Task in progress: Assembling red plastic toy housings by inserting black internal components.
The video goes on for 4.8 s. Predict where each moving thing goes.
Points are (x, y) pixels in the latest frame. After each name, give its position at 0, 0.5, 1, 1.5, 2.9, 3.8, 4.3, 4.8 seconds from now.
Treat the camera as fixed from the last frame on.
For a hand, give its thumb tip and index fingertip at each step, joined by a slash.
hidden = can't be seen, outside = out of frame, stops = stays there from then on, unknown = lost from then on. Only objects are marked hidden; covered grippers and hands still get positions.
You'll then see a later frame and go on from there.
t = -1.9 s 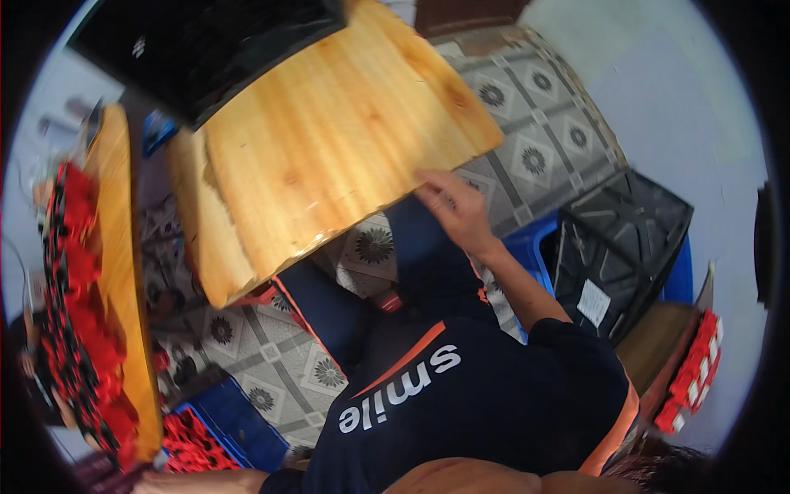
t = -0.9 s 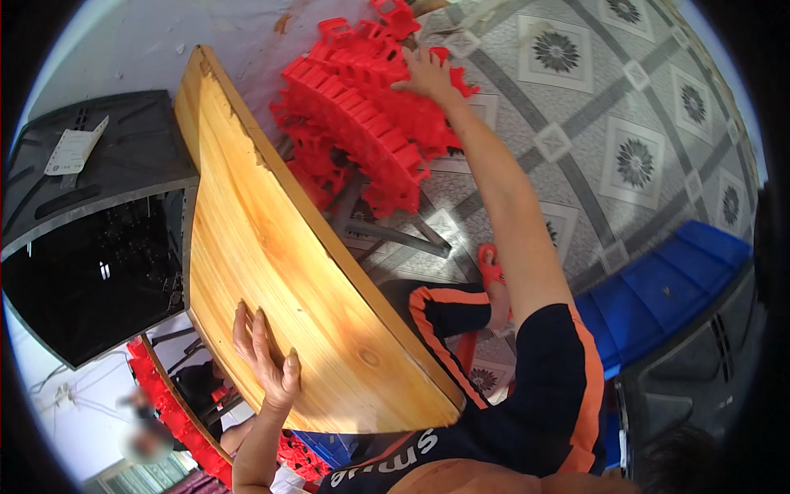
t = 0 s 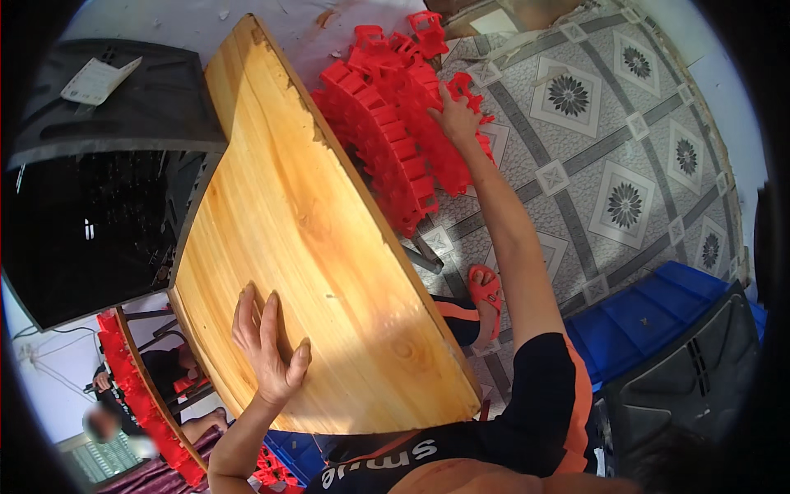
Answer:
red plastic toy housing: hidden outside (160, 309) (208, 297) (278, 332) (295, 402) (278, 397) (277, 412)
red plastic toy housing: hidden outside (219, 326) (209, 309) (204, 312) stops
red plastic toy housing: hidden (551, 27) (284, 326) (219, 295) (210, 296) stops
red plastic toy housing: hidden (549, 86) (293, 401) (206, 328) (197, 331) stops
red plastic toy housing: hidden (541, 155) (315, 440) (200, 344) (194, 349) stops
black plastic insert: hidden hidden hidden hidden (220, 227) (308, 348) (292, 387) (247, 439)
black plastic insert: hidden hidden hidden hidden (212, 229) (270, 301) stops
left hand: (308, 341)/(271, 296) (312, 330)/(270, 294) (308, 442)/(238, 445) (200, 373)/(229, 355) (232, 351)/(229, 333) (245, 429)/(261, 407) (233, 432)/(230, 406) (237, 443)/(232, 411)
right hand: (430, 111)/(444, 83) (584, 6)/outside (200, 389)/(230, 317) (163, 335)/(169, 300) (250, 261)/(218, 241) (324, 346)/(293, 332) (325, 411)/(327, 395) (273, 464)/(271, 470)

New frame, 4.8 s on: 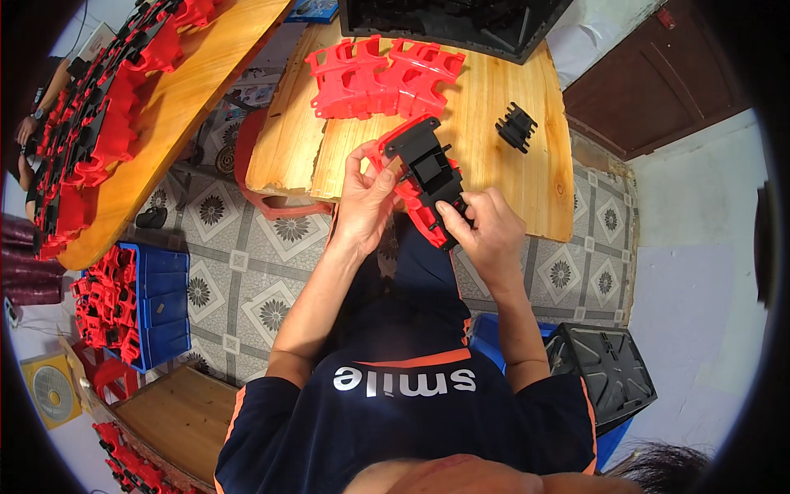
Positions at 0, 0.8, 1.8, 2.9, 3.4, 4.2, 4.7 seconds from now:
red plastic toy housing: (407, 185) (407, 187) (342, 115) (179, 62) (168, 75) stops
red plastic toy housing: (432, 82) (432, 82) (432, 82) (432, 82) (442, 82) (416, 170) (411, 166)
black plastic insert: (427, 168) (422, 175) (336, 117) (166, 46) (152, 59) stops
black plastic insert: (516, 127) (516, 127) (516, 127) (516, 127) (516, 127) (503, 131) (430, 143)
left hand: (388, 166)/(375, 143) (389, 179)/(373, 139) (293, 112)/(273, 92) (192, 65)/(157, 45) (408, 101)/(412, 73) (394, 137)/(400, 126) (388, 137)/(383, 113)
right hand: (443, 208)/(468, 203) (434, 210)/(457, 210) (391, 126)/(392, 79) (549, 80)/(547, 82) (453, 70)/(452, 69) (518, 121)/(515, 111) (442, 179)/(463, 169)

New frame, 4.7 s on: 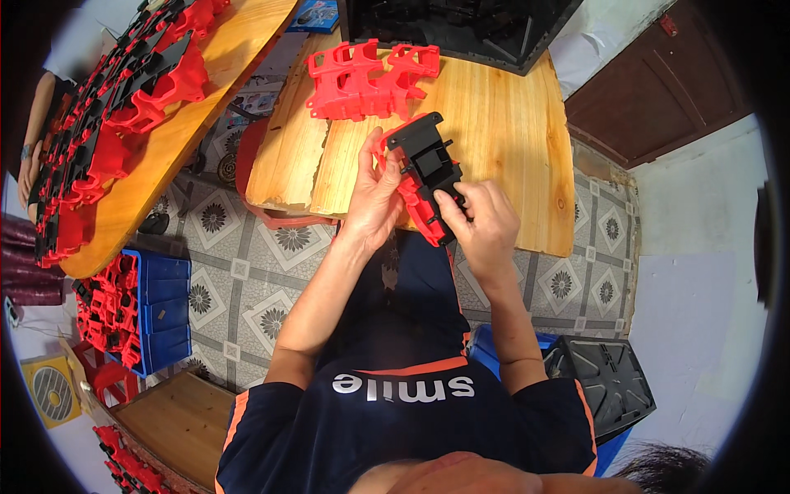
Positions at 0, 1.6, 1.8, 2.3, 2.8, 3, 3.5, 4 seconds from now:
red plastic toy housing: (411, 185) (222, 27) stops
red plastic toy housing: (405, 79) (405, 79) (405, 79) (443, 86) (392, 158) (381, 180) (386, 170) (378, 173)
black plastic insert: (430, 163) (206, 12) (218, 6) stops
black plastic insert: hidden hidden hidden hidden hidden (490, 36) (483, 139) (474, 162)
left hand: (388, 157)/(384, 130) (193, 89)/(140, 76) (239, 120)/(205, 99) (397, 114)/(388, 74) (403, 177)/(377, 144) (378, 197)/(359, 166) (350, 161)/(367, 154) (355, 172)/(346, 154)
right hand: (442, 199)/(462, 190) outside outside (449, 125)/(448, 116) (498, 9)/outside (482, 44)/(497, 25) (503, 124)/(495, 152) (483, 151)/(475, 141)

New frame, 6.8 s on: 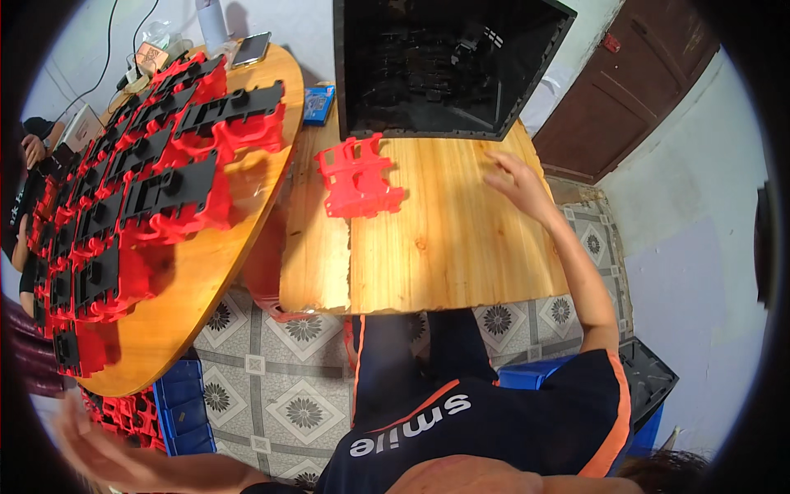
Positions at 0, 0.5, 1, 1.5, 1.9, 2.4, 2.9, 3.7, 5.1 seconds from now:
red plastic toy housing: (374, 174) (374, 174) (374, 174) (374, 174) (374, 174) (384, 178) (414, 246) (429, 290) (398, 273)
bunch of black plastic inserts: hidden hidden (404, 58) (423, 105) (457, 174) (468, 179) stops
black plastic insert: hidden hidden hidden hidden (526, 246) (526, 246) (526, 246) (454, 275) (409, 289)
right hand: (488, 179)/(490, 156) (398, 23)/(410, 13) (404, 34)/(398, 38) (407, 89)/(409, 71) (434, 193)/(433, 168) (403, 181)/(399, 180) (493, 261)/(489, 243) (464, 297)/(474, 287) (444, 258)/(417, 227)

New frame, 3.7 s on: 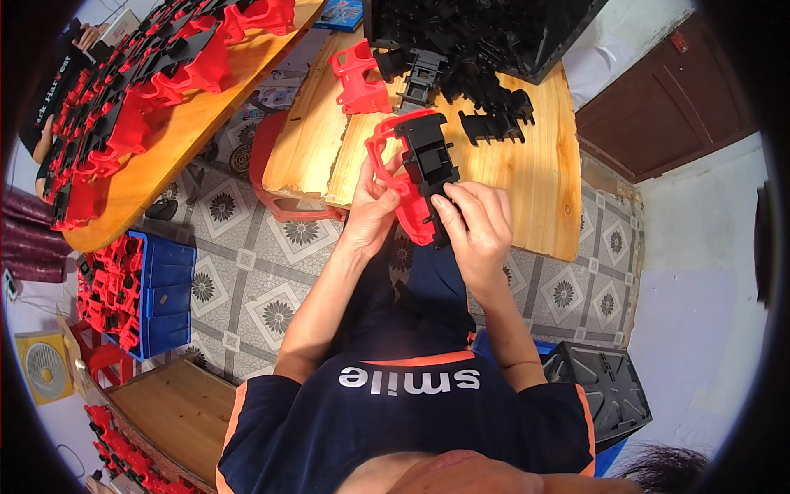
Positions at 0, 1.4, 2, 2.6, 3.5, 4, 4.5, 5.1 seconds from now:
red plastic toy housing: (401, 179) (373, 156) (267, 173) (108, 187) hidden hidden hidden hidden
red plastic toy housing: (360, 79) (360, 79) (360, 79) (360, 79) (360, 79) (360, 79) (335, 107) (312, 166)
black plastic insert: (431, 167) (367, 159) (265, 204) (74, 202) hidden hidden hidden hidden
black plastic insert: (423, 80) (423, 80) (423, 80) (423, 80) (423, 80) (423, 80) (412, 85) (423, 139)
left hand: (395, 190)/(383, 142) (315, 122)/(358, 113) (319, 260)/(202, 186) (99, 203)/(111, 203) (81, 210)/(67, 224) (409, 143)/(387, 114) (334, 111)/(308, 97) (277, 174)/(303, 157)
right hand: (440, 199)/(452, 188) (423, 145)/(408, 116) (337, 253)/(331, 141) (128, 213)/(122, 132) (201, 215)/(192, 165) (515, 138)/(533, 132) (407, 96)/(413, 68) (449, 138)/(442, 119)

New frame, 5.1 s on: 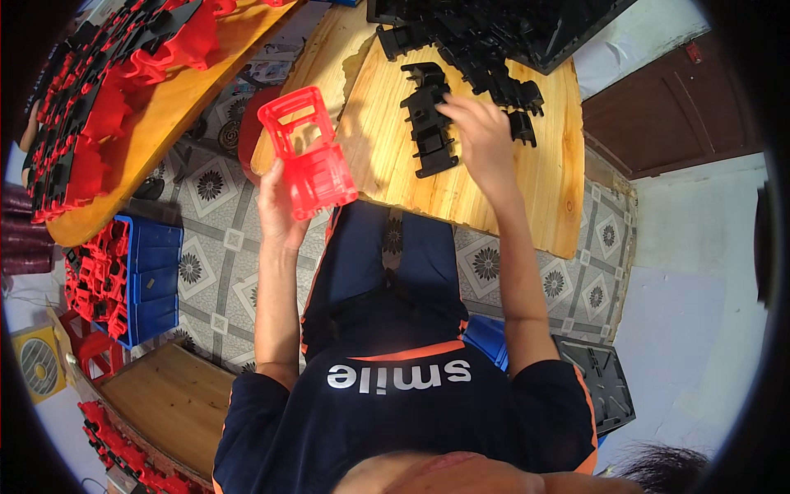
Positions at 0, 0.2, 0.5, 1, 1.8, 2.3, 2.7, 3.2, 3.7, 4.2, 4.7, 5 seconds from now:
red plastic toy housing: (309, 151) (319, 160) (324, 160) (331, 162) (361, 179) (311, 174) (121, 249) (37, 221) (44, 190) (42, 207) hidden hidden
black plastic insert: (430, 126) (418, 134) (408, 124) (355, 145) (365, 182) (318, 194) (116, 259) (26, 222) (34, 186) (32, 202) hidden hidden
left hand: (270, 158)/(298, 140) (300, 175)/(294, 137) (317, 179)/(286, 138) (338, 180)/(290, 133) (342, 155)/(323, 123) (263, 184)/(227, 128) (191, 273)/(105, 257) (27, 215)/(31, 213) (34, 190)/(43, 194) (24, 219)/(36, 213) (30, 252)/(22, 253) (444, 183)/(450, 159)
right hand: (456, 127)/(451, 106) (428, 121)/(408, 109) (427, 139)/(427, 121) (374, 189)/(394, 173) (357, 138)/(361, 118) (362, 241)/(351, 138) (212, 293)/(190, 137) (388, 157)/(390, 143) (381, 165)/(384, 150) (385, 181)/(387, 164) (519, 200)/(515, 189) (593, 268)/(590, 261)

